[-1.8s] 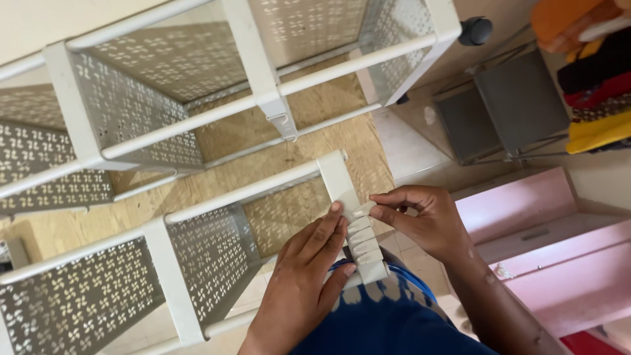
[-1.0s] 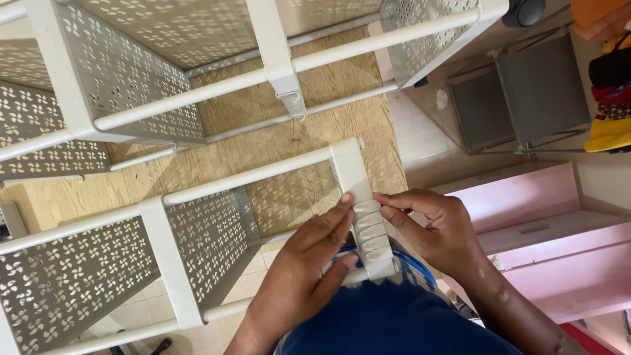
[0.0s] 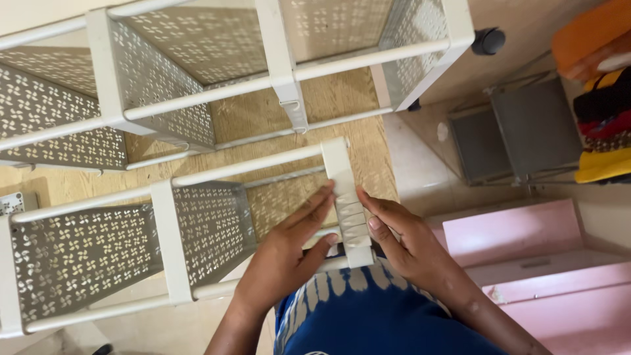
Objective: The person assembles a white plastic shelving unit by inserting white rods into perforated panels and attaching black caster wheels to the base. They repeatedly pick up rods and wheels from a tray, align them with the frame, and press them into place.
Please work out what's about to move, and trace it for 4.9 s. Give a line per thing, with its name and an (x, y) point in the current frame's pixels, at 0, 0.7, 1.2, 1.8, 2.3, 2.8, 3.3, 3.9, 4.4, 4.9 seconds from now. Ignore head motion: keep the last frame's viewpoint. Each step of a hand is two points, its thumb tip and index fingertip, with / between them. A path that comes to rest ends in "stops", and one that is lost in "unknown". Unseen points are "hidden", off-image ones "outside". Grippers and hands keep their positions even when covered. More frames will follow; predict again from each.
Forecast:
left hand: (334, 238)/(333, 193) outside/(188, 346) outside outside outside outside outside outside outside outside
right hand: (370, 220)/(361, 188) outside/(328, 337) outside outside outside outside outside outside outside outside

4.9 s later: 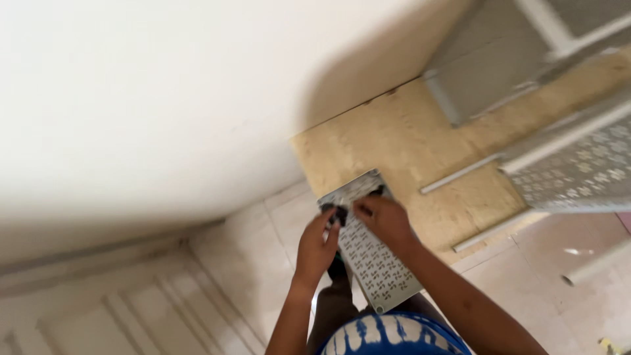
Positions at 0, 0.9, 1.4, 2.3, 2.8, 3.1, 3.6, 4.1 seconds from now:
small white plastic hook: (346, 207) (413, 312) outside outside outside outside outside outside
left hand: (338, 226)/(334, 211) (425, 302)/(420, 295) outside outside outside outside outside outside
right hand: (355, 211)/(357, 204) (460, 354)/(449, 338) outside outside outside outside outside outside

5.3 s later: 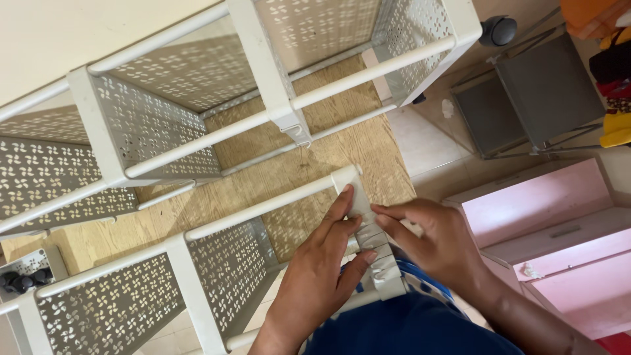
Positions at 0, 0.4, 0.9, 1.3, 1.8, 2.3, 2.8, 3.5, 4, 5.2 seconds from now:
white perforated tray: (30, 274) (30, 274) (30, 274) (30, 274) (30, 274) (30, 274) (30, 274) (30, 274) (30, 274) (28, 258)
left hand: (372, 254)/(355, 224) (368, 248)/(354, 218) (335, 234)/(332, 196) (297, 300)/(286, 247) outside outside outside outside outside outside
right hand: (383, 223)/(377, 214) (396, 237)/(378, 209) (406, 241)/(361, 189) (430, 346)/(393, 219) outside outside outside outside outside (24, 337)/(26, 313)

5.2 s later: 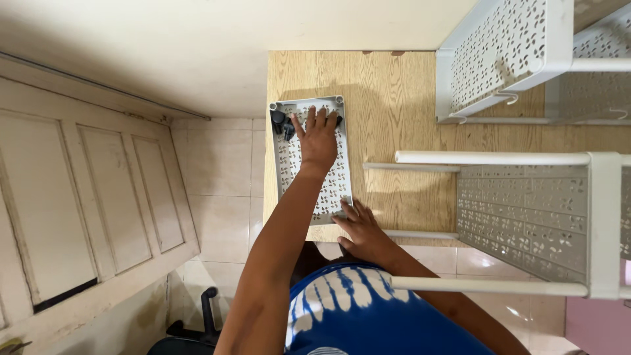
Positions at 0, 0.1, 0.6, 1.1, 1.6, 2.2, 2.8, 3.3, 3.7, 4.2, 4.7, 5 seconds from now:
white perforated tray: (312, 163) (312, 162) (333, 168) (329, 169) (327, 156) (328, 141) (330, 136) (331, 142) (334, 139) (335, 136) (348, 136) (347, 135)
black caster wheel: (337, 120) (339, 122) (277, 215) (264, 213) (275, 214) (286, 212) (317, 213) (321, 216) (323, 218) (323, 218) (319, 208) (320, 204)
left hand: (327, 132)/(334, 113) (330, 133)/(338, 117) (277, 218)/(274, 204) (256, 220)/(261, 208) (271, 218)/(276, 207) (280, 216)/(285, 209) (307, 215)/(314, 208) (321, 229)/(321, 205) (323, 227)/(322, 206) (328, 224)/(323, 209) (339, 219)/(315, 207) (335, 213)/(320, 203)
right hand: (340, 239)/(335, 216) (340, 239)/(337, 217) (313, 246)/(314, 222) (292, 237)/(301, 228) (298, 224)/(307, 215) (310, 211)/(313, 205) (330, 205)/(327, 202) (334, 210)/(332, 206) (339, 211)/(333, 209) (342, 211)/(332, 203) (352, 209)/(345, 202) (347, 208)/(340, 200)

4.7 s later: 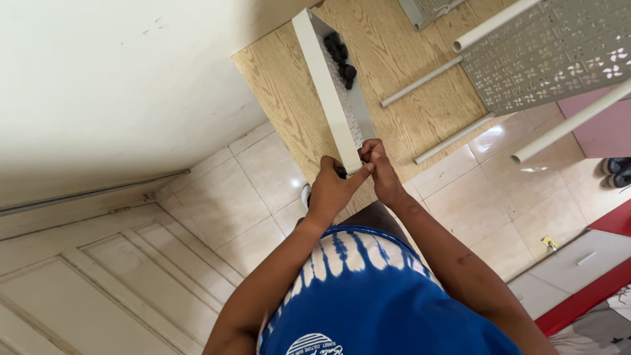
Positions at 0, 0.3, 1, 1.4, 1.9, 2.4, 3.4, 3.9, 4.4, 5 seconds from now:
white perforated tray: (335, 91) (334, 90) (337, 99) (338, 106) (337, 117) (344, 120) (335, 126) (335, 129) (336, 126) (340, 129)
black caster wheel: (340, 171) (338, 167) (348, 177) (345, 179) (351, 187) (357, 186) (380, 190) stops
black caster wheel: (349, 75) (349, 75) (349, 75) (349, 75) (333, 68) (349, 62) (260, 89) (265, 92) (266, 81) hidden
left hand: (371, 168)/(341, 171) (364, 165)/(344, 164) (348, 161)/(351, 163) (352, 113)/(350, 100) (342, 88)/(340, 79) (355, 79)/(342, 61) (266, 91)/(258, 69) (285, 84)/(261, 71) (289, 61)/(266, 73) (285, 69)/(251, 69)
right hand: (375, 153)/(364, 152) (371, 156)/(359, 152) (349, 167)/(352, 166) (347, 173)/(354, 172) (353, 181)/(359, 181) (364, 177)/(365, 177) (389, 160)/(390, 173) (388, 159)/(392, 172) (386, 162)/(395, 175) (387, 165)/(398, 176)

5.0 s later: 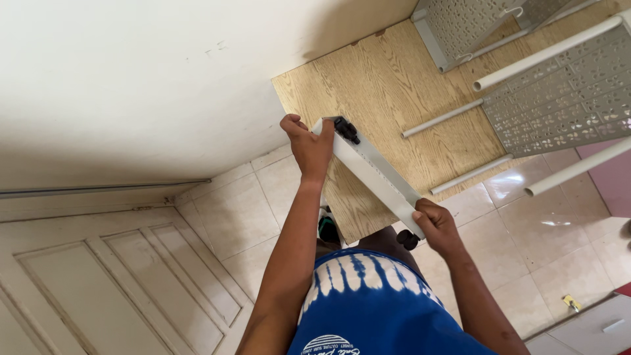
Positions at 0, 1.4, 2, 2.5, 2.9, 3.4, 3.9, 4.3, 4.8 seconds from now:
white perforated tray: (373, 176) (362, 170) (365, 172) (369, 173) (368, 173) (368, 168) (386, 175) (395, 161) (398, 150)
black caster wheel: (407, 239) (412, 238) (414, 239) (415, 238) (415, 237) (431, 220) (446, 203) (458, 189) (462, 161)
black caster wheel: hidden (311, 147) (313, 150) (315, 157) (307, 152) (313, 156) (311, 169) (315, 174) (322, 182)
left hand: (329, 119)/(299, 116) (293, 119)/(325, 122) (284, 125)/(310, 125) (305, 148)/(320, 154) (315, 152)/(311, 146) (319, 168)/(310, 135) (316, 183)/(320, 138) (321, 184)/(321, 150) (325, 193)/(318, 163)
right hand: (414, 213)/(423, 225) (337, 160)/(328, 120) (339, 162)/(328, 115) (337, 166)/(321, 117) (341, 168)/(322, 121) (349, 170)/(324, 126) (342, 177)/(321, 145) (316, 201)/(324, 147) (320, 203)/(327, 161)

